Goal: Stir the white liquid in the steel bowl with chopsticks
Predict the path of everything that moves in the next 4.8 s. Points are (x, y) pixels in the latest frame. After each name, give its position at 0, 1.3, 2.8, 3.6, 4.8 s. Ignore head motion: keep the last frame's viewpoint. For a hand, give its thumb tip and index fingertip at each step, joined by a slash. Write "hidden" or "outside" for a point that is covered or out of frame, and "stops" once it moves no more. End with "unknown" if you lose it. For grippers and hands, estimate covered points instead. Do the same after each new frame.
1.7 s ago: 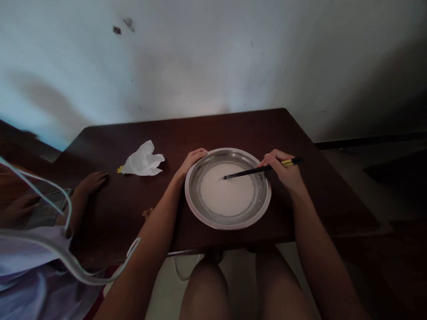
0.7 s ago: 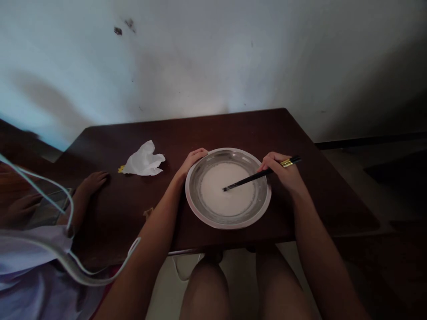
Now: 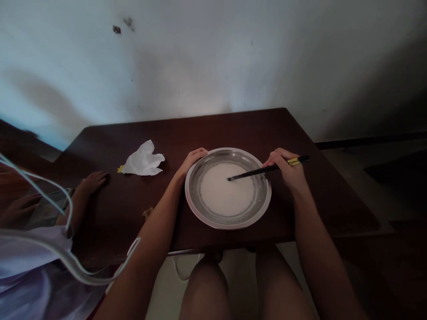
black chopsticks with gold bands: (268, 169) (259, 174) (261, 170) (264, 175) (262, 169)

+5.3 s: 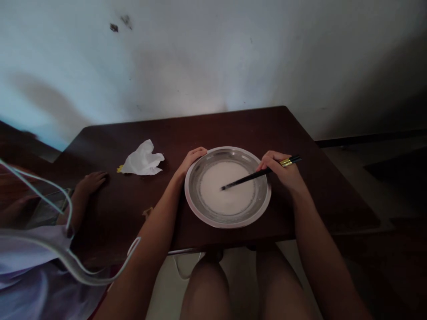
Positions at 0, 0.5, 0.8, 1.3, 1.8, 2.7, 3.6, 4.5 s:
black chopsticks with gold bands: (261, 173) (265, 174) (262, 175) (269, 172) (269, 168) (268, 171) (263, 173) (260, 169)

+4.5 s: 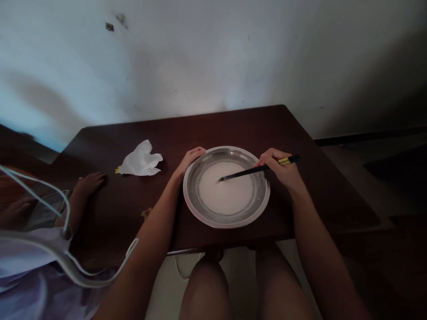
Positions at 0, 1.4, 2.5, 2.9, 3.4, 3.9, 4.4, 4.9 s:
black chopsticks with gold bands: (259, 169) (259, 173) (262, 174) (260, 169) (260, 174) (266, 173) (270, 168) (266, 166)

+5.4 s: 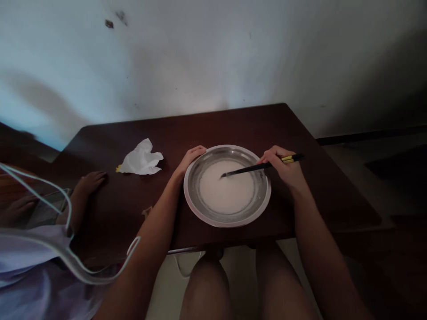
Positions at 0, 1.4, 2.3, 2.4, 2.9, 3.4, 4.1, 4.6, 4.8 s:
black chopsticks with gold bands: (262, 166) (263, 166) (269, 167) (264, 173) (271, 169) (266, 165) (270, 169) (260, 168) (266, 170)

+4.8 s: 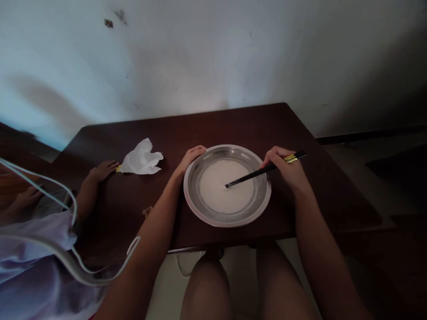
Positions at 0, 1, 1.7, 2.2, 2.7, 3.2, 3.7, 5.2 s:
right hand: (267, 152)/(264, 165) (264, 154)/(260, 160) (267, 151)/(260, 157) (268, 150)/(261, 157) stops

